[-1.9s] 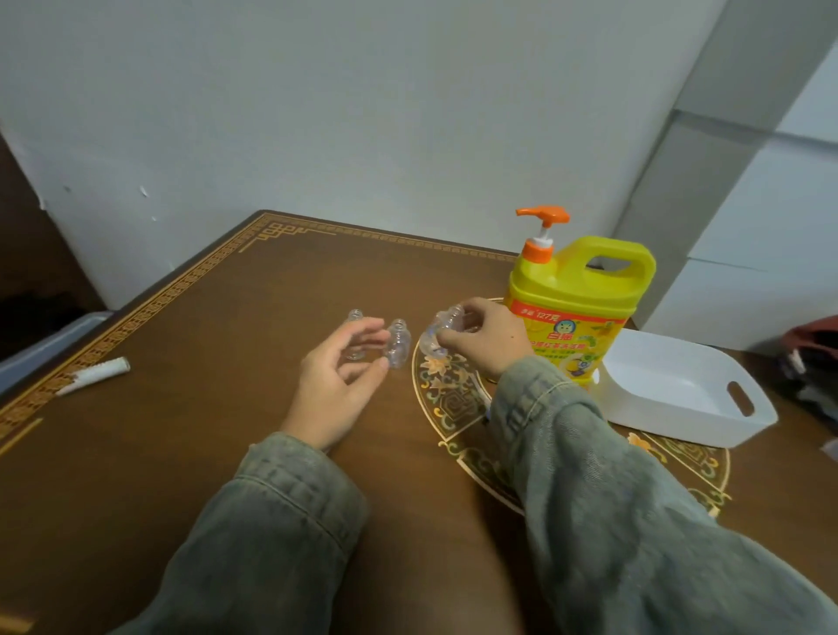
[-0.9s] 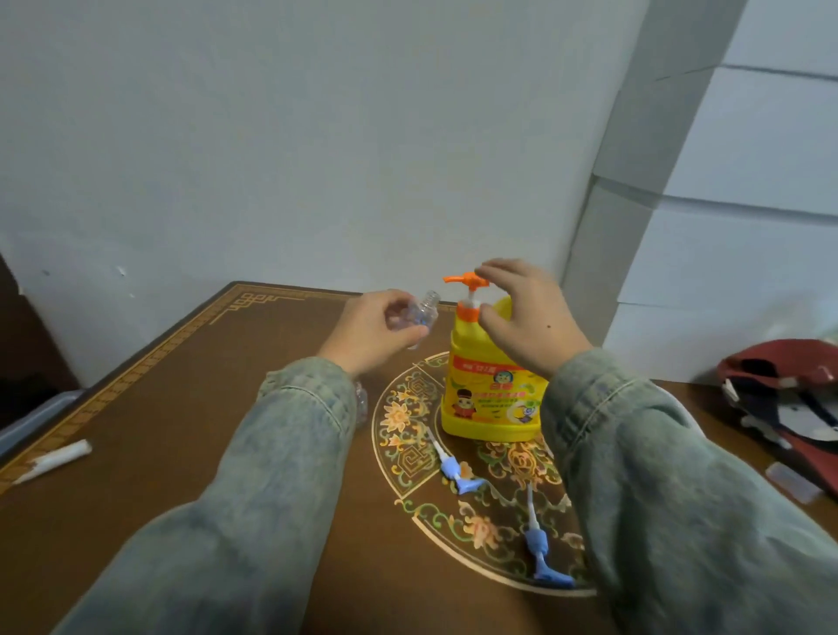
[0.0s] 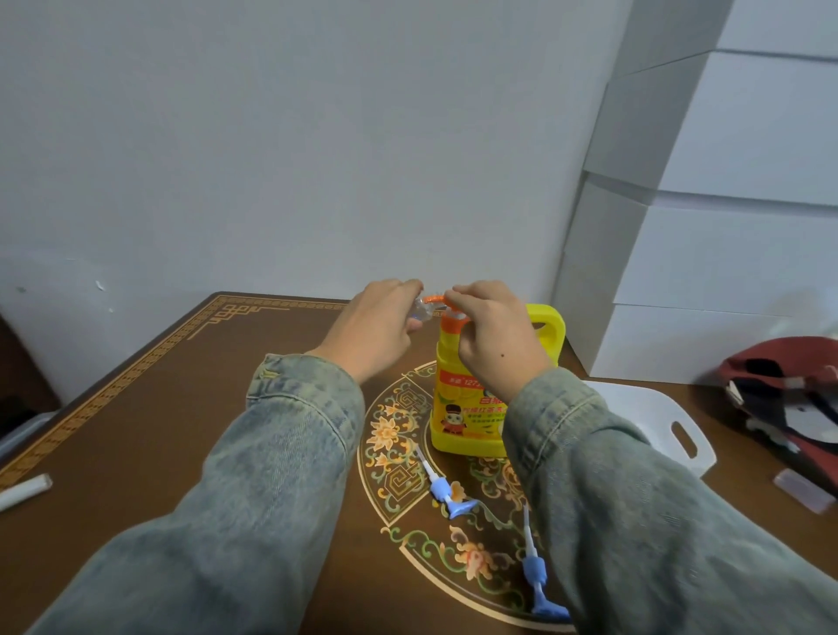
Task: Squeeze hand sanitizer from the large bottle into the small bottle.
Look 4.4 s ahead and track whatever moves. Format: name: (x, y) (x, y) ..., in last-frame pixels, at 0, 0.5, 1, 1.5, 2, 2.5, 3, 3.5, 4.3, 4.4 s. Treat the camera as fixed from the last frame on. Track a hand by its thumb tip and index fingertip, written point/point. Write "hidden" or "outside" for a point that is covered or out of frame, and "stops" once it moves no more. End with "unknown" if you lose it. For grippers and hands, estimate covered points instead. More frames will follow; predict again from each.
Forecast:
left hand: (416, 318)/(417, 301) (418, 312)/(421, 286) (418, 317)/(433, 287) (419, 311)/(433, 282) (420, 322)/(434, 293) (419, 311)/(433, 283) (417, 321)/(431, 292) (417, 314)/(433, 285) (416, 320)/(434, 294) (418, 312)/(436, 285)

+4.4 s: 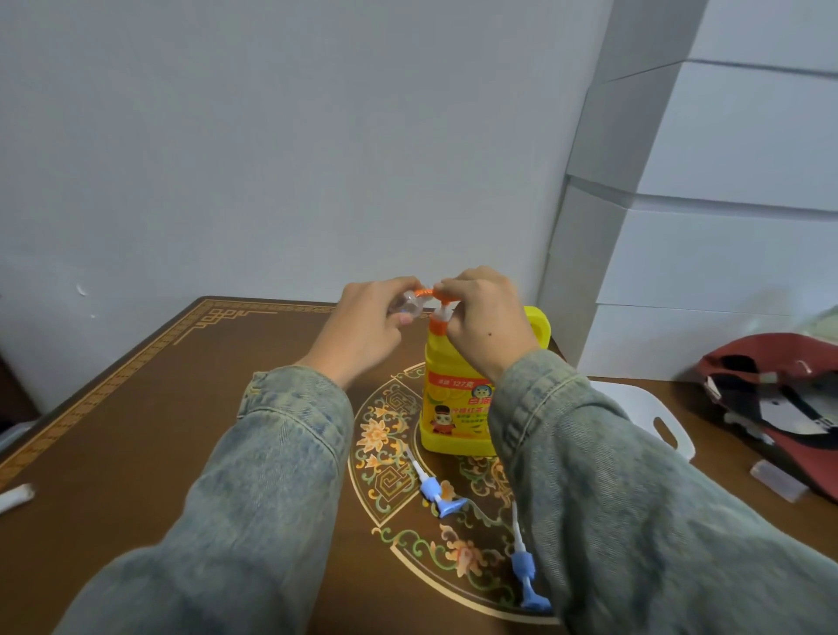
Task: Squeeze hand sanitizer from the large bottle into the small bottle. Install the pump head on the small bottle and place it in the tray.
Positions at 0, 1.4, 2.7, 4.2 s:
small clear plastic bottle: (410, 304) (403, 312) (466, 508) (471, 529)
small blue pump head: hidden hidden (598, 594) (582, 516)
left hand: (406, 314)/(423, 287) (407, 322)/(420, 292) (477, 523)/(466, 479) (487, 551)/(485, 502)
right hand: (448, 306)/(435, 293) (454, 313)/(434, 297) (622, 522)/(597, 496) (554, 485)/(550, 489)

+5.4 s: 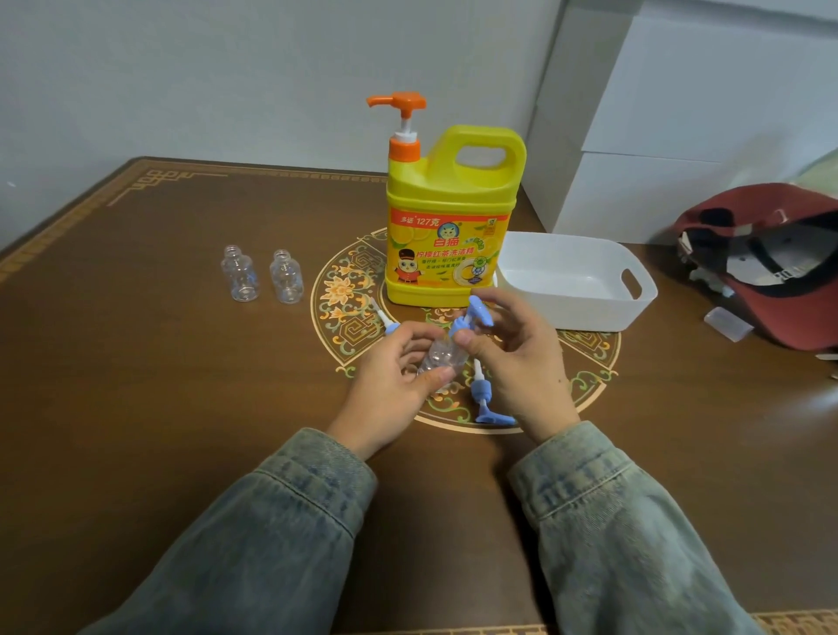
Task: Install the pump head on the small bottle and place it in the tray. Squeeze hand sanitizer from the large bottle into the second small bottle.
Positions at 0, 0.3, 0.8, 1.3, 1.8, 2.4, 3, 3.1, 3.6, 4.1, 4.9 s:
small clear plastic bottle: (443, 357) (445, 357) (449, 358) (450, 364) (452, 366) (448, 360) (447, 356) (451, 353) (555, 251) (516, 256) (510, 255)
small blue pump head: (469, 322) (467, 324) (468, 323) (471, 328) (471, 326) (470, 325) (474, 321) (476, 318) (577, 207) (523, 232) (522, 230)
left hand: (448, 373)/(443, 337) (452, 372)/(444, 336) (452, 372)/(446, 338) (453, 377)/(446, 341) (450, 379)/(451, 341) (462, 383)/(440, 347) (453, 378)/(447, 335) (456, 374)/(450, 333) (463, 272)/(457, 256) (443, 246)/(448, 230) (363, 259)/(366, 235)
right hand: (455, 334)/(469, 292) (466, 330)/(473, 283) (475, 338)/(488, 285) (463, 341)/(493, 275) (460, 339)/(462, 329) (463, 332)/(459, 324) (466, 329)/(458, 309) (471, 327)/(461, 307) (571, 216)/(568, 200) (532, 235)/(527, 225) (436, 274)/(432, 251)

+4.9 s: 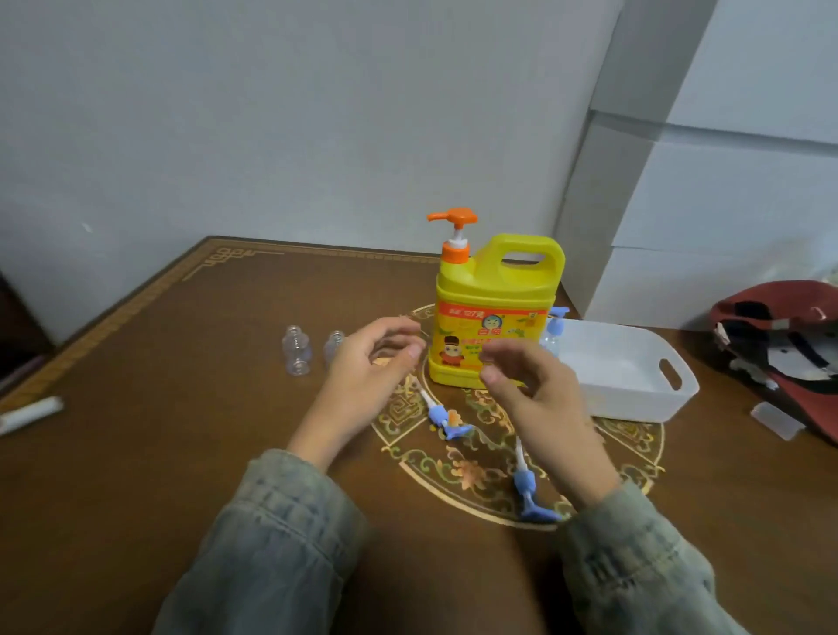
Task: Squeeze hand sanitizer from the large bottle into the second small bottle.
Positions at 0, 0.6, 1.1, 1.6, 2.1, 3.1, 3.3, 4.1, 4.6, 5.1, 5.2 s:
small clear plastic bottle: (297, 351) (293, 350) (303, 305) (408, 236) (417, 236) (418, 235) (423, 233) (422, 225) (421, 238) (420, 227) (421, 236)
left hand: (416, 350)/(420, 329) (305, 361)/(288, 323) (317, 317)/(298, 289) (416, 249)/(410, 215) (423, 242)/(418, 213) (420, 239)/(423, 206) (420, 238)/(429, 211) (421, 230)/(434, 202) (421, 244)/(433, 222) (421, 232)/(436, 208) (419, 244)/(435, 219)
right hand: (485, 369)/(482, 348) (343, 389)/(334, 368) (363, 328)/(355, 307) (461, 238)/(449, 218) (467, 242)/(454, 228) (459, 238)/(446, 227) (466, 239)/(449, 222) (460, 230)/(448, 212) (458, 244)/(444, 227) (458, 231)/(447, 215) (462, 242)/(448, 224)

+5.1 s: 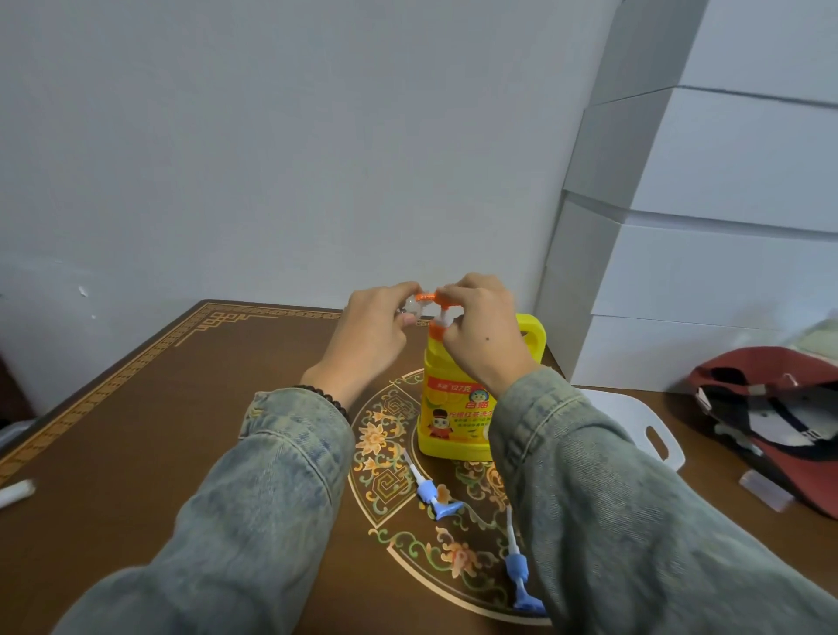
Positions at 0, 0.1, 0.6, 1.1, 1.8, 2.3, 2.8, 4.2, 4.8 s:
small clear plastic bottle: (410, 309) (411, 316) (410, 310) (412, 311) (409, 312) (408, 320) (406, 310) (402, 314) (410, 359)
left hand: (410, 313)/(424, 291) (409, 323)/(424, 300) (408, 320)/(424, 295) (407, 319)/(422, 298) (408, 319)/(423, 296) (409, 328)/(423, 303) (408, 317)/(424, 295) (409, 322)/(413, 299) (419, 367)/(415, 332)
right hand: (445, 313)/(435, 297) (450, 322)/(436, 304) (445, 316)/(433, 302) (447, 316)/(434, 304) (448, 316)/(433, 307) (450, 320)/(433, 312) (450, 312)/(434, 300) (463, 320)/(437, 296) (487, 384)/(462, 338)

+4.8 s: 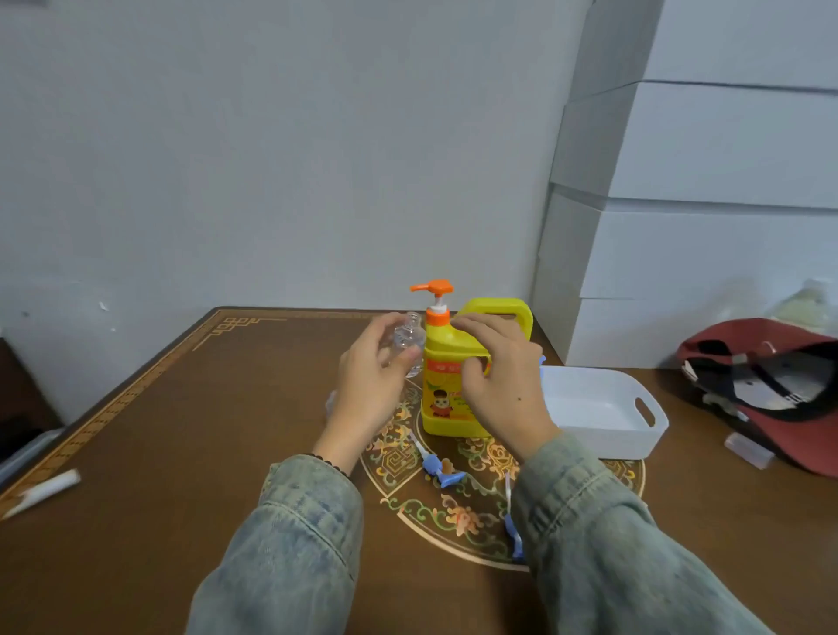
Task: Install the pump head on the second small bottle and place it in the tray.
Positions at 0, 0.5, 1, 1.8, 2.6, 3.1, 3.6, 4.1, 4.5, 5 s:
small clear plastic bottle: (407, 342) (449, 459) (451, 467) (455, 470) (463, 475) (469, 478) (469, 482) (476, 485) (476, 489) (483, 496)
small blue pump head: (512, 526) (512, 526) (520, 524) (549, 426) (486, 447) stops
left hand: (416, 349)/(410, 318) (463, 472)/(449, 438) (465, 478)/(454, 445) (471, 486)/(461, 444) (480, 492)/(465, 452) (476, 496)/(467, 457) (477, 495)/(468, 458) (482, 495)/(475, 460) (481, 498)/(474, 464) (478, 488)/(487, 465)
right hand: (477, 359)/(452, 320) (521, 480)/(508, 457) (511, 520)/(530, 516) (540, 417)/(531, 427) (489, 454)/(492, 418) (488, 464)/(487, 425) (479, 466)/(498, 412) (488, 459)/(499, 417) (484, 460)/(496, 416) (494, 455)/(498, 407)

